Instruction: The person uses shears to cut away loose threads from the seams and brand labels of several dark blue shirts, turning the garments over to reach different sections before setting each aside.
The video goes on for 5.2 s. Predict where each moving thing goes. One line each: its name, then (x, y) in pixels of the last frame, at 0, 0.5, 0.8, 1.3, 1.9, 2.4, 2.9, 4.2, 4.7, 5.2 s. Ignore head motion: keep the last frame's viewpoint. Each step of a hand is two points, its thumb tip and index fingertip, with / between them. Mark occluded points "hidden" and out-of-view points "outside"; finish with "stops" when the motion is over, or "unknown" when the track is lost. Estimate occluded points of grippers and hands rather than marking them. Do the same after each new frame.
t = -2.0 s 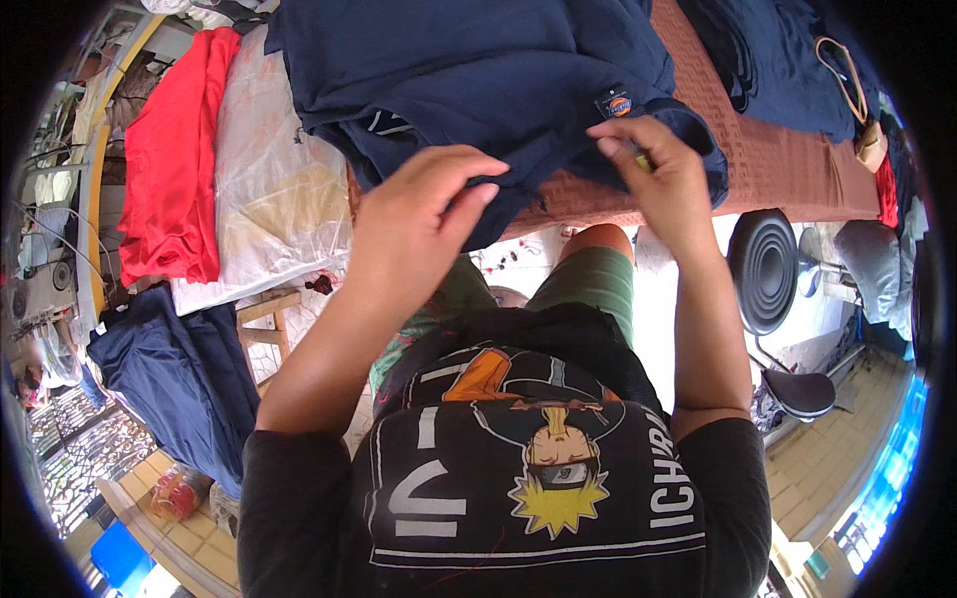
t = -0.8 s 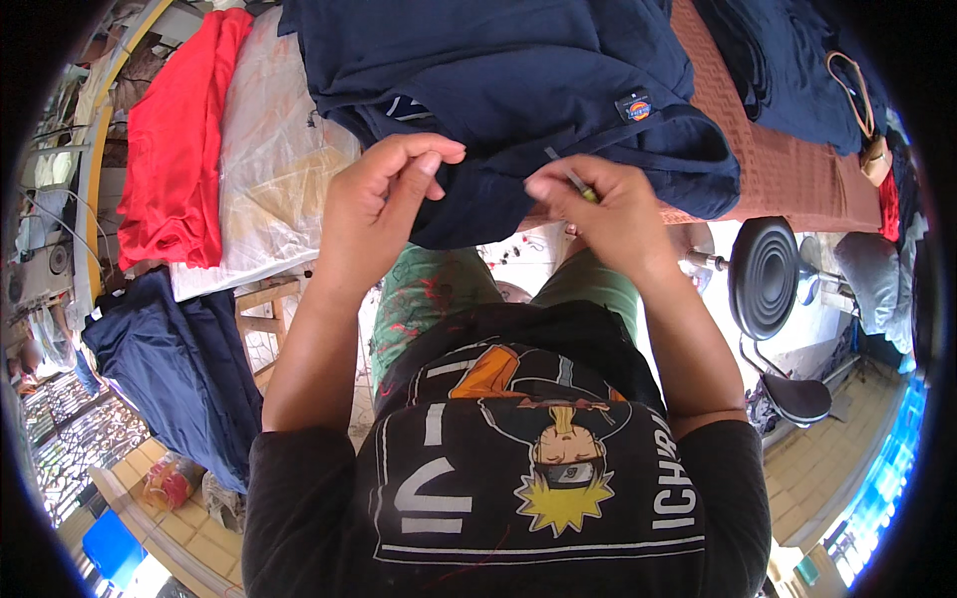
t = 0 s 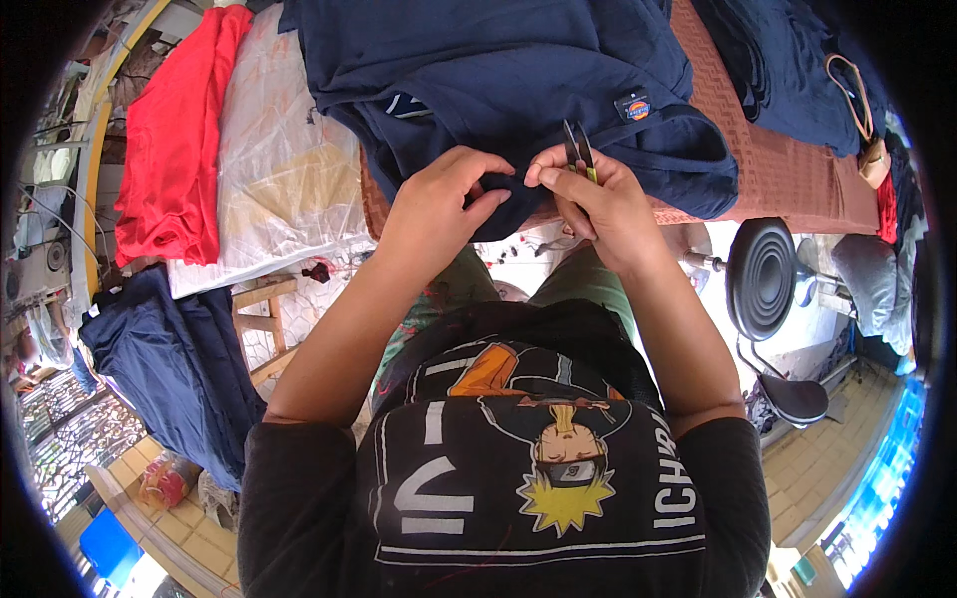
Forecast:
navy shirt with logo patch: (501, 102) (500, 100) (501, 100) (498, 101) (497, 103) (499, 105) (513, 120) (516, 104) (510, 105) (507, 107)
yellow-handled thread snips: (582, 155) (576, 154) (575, 151) (574, 160) (542, 181) (547, 186) (647, 149) (584, 177) (575, 157) (564, 187)
left hand: (502, 198)/(504, 164) (513, 193)/(517, 174) (511, 195)/(515, 181) (502, 160)/(497, 169) (503, 159)/(498, 162) (508, 164)/(501, 163) (367, 266)/(378, 270) (518, 188)/(528, 169) (527, 181)/(521, 177) (526, 173)/(524, 171)
right hand: (544, 174)/(533, 170) (550, 155)/(531, 160) (550, 152)/(529, 156) (552, 165)/(556, 144) (532, 196)/(542, 177) (528, 198)/(542, 183) (632, 164)/(643, 135) (576, 186)/(570, 164) (563, 170)/(569, 148) (560, 197)/(564, 179)

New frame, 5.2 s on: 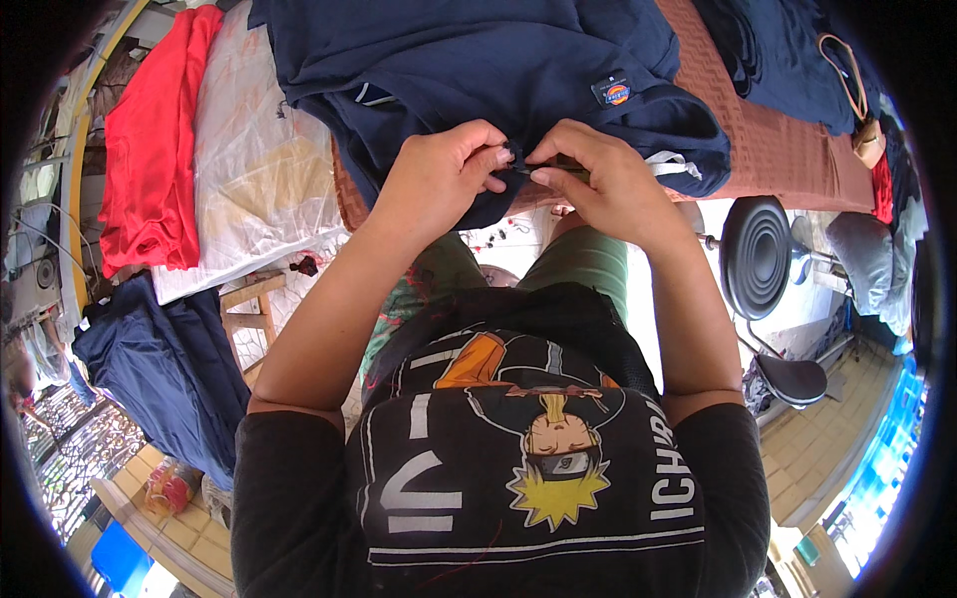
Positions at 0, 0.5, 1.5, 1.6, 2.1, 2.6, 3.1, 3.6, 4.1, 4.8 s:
navy shirt with logo patch: (478, 87) (481, 85) (484, 82) (484, 81) (484, 78) (481, 86) (479, 86) (480, 86) (513, 82) (483, 52)
yellow-handled thread snips: (544, 167) (543, 168) (576, 183) (575, 182) (554, 166) (571, 182) (555, 181) (550, 180) (601, 155) (617, 144)
left hand: (504, 155)/(502, 153) (500, 150)/(501, 154) (502, 199)/(508, 170) (499, 193)/(505, 172) (522, 188)/(523, 175) (509, 169)/(509, 162) (509, 171)/(512, 165) (514, 170)/(509, 162) (496, 190)/(476, 217) (483, 156)/(493, 122)
right hand: (540, 178)/(544, 158) (538, 176)/(542, 157) (546, 194)/(547, 203) (546, 194)/(544, 202) (531, 179)/(535, 175) (568, 190)/(572, 170) (552, 189)/(555, 175) (548, 186)/(551, 174) (596, 166)/(600, 143) (583, 164)/(574, 112)

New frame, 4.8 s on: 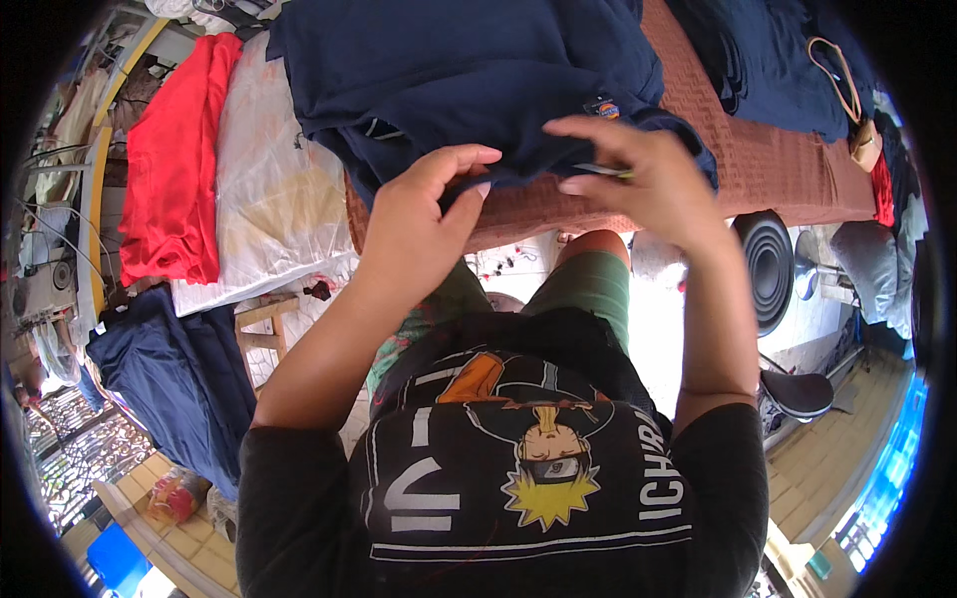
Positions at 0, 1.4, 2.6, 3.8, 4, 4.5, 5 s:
navy shirt with logo patch: (478, 90) (476, 73) (475, 80) (473, 86) (474, 86) (458, 114) (458, 114)
yellow-handled thread snips: (606, 170) (602, 146) (617, 115) (525, 191) (532, 184) (589, 174) (567, 186)
left hand: (481, 186)/(491, 154) (485, 167)/(489, 156) (485, 173)/(479, 168) (469, 151)/(481, 157) (471, 151)/(481, 156) (369, 268)/(393, 248) (144, 213)/(142, 168)
right hand: (574, 191)/(564, 143) (542, 156)/(539, 149) (584, 107)/(560, 118) (533, 203)/(536, 184) (534, 198)/(538, 175) (574, 178)/(570, 154) (531, 207)/(511, 155)

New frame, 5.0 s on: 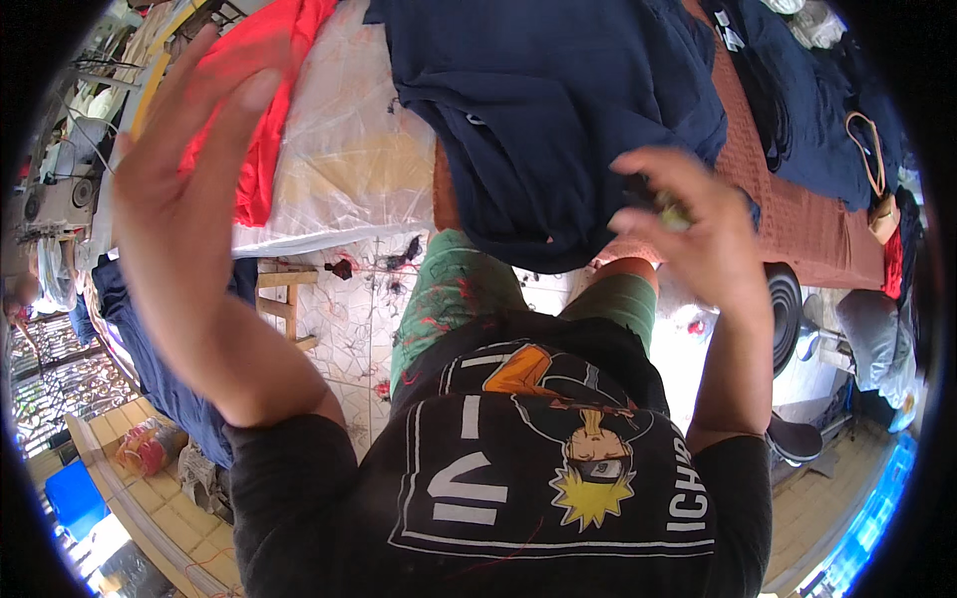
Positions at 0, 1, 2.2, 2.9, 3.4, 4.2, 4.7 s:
navy shirt with logo patch: (546, 120) outside (606, 119) (609, 117) (603, 117) (603, 116) (612, 116)
yellow-handled thread snips: (661, 203) hidden (660, 224) (649, 202) (675, 213) (640, 216) (657, 202)

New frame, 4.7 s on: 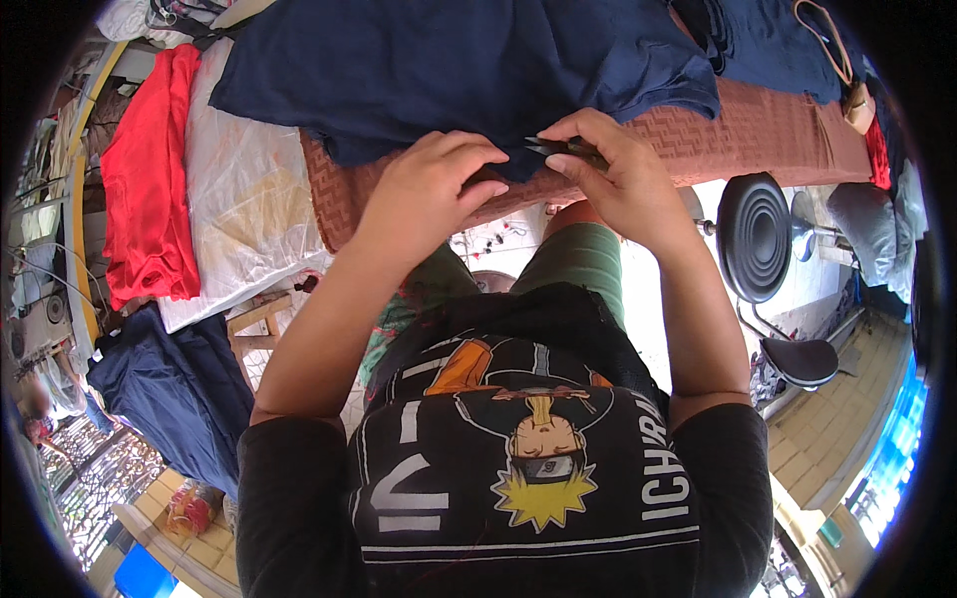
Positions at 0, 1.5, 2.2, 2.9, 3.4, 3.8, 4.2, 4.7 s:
navy shirt with logo patch: (476, 67) (463, 53) (446, 59) (446, 59) (439, 55) (442, 57) (461, 46) outside
yellow-handled thread snips: (562, 148) (570, 145) (540, 156) (573, 113) (555, 158) (573, 147) (576, 156) (605, 79)
left hand: (499, 183)/(495, 165) (442, 150)/(445, 134) (455, 198)/(455, 187) (160, 158)/(222, 155) (318, 168)/(311, 170) (269, 257)/(265, 244) (503, 202)/(497, 158) (440, 68)/(445, 31)
right hand: (557, 159)/(555, 137) (560, 155)/(552, 129) (526, 171)/(520, 132) (555, 124)/(552, 95) (542, 174)/(535, 141) (558, 154)/(557, 134) (563, 169)/(556, 138) (545, 68)/(554, 59)

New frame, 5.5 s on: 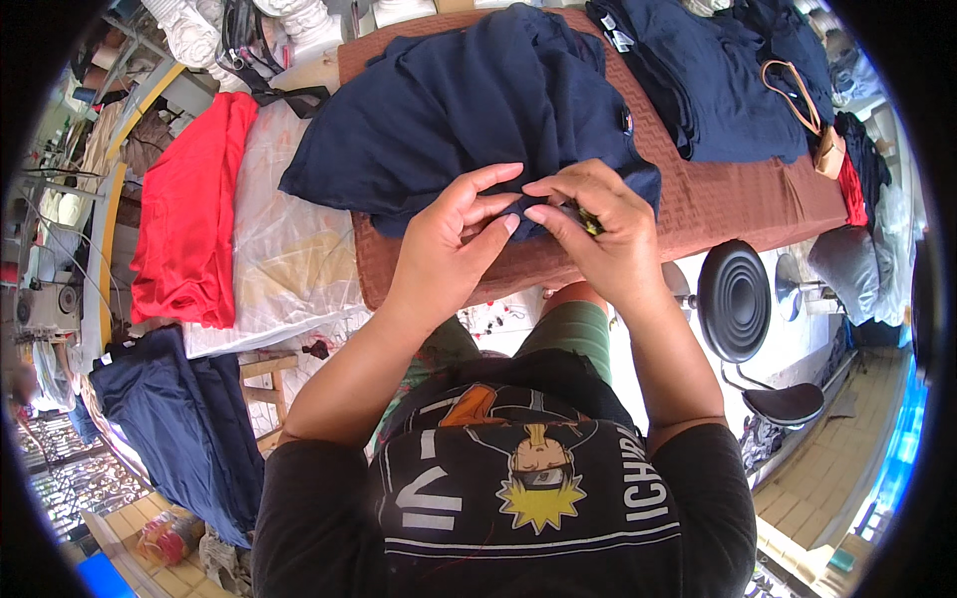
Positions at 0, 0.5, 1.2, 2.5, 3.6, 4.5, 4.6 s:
navy shirt with logo patch: (471, 120) (475, 120) (476, 122) (478, 133) (435, 120) (516, 48) (533, 71)
left hand: (512, 219)/(515, 171) (521, 212)/(515, 176) (513, 211)/(513, 202) (508, 262)/(516, 239) (333, 175)/(349, 152) unknown
right hand: (541, 211)/(543, 186) (558, 229)/(558, 209) (568, 226)/(571, 200) (717, 553)/(681, 566) (514, 100)/(517, 127) unknown

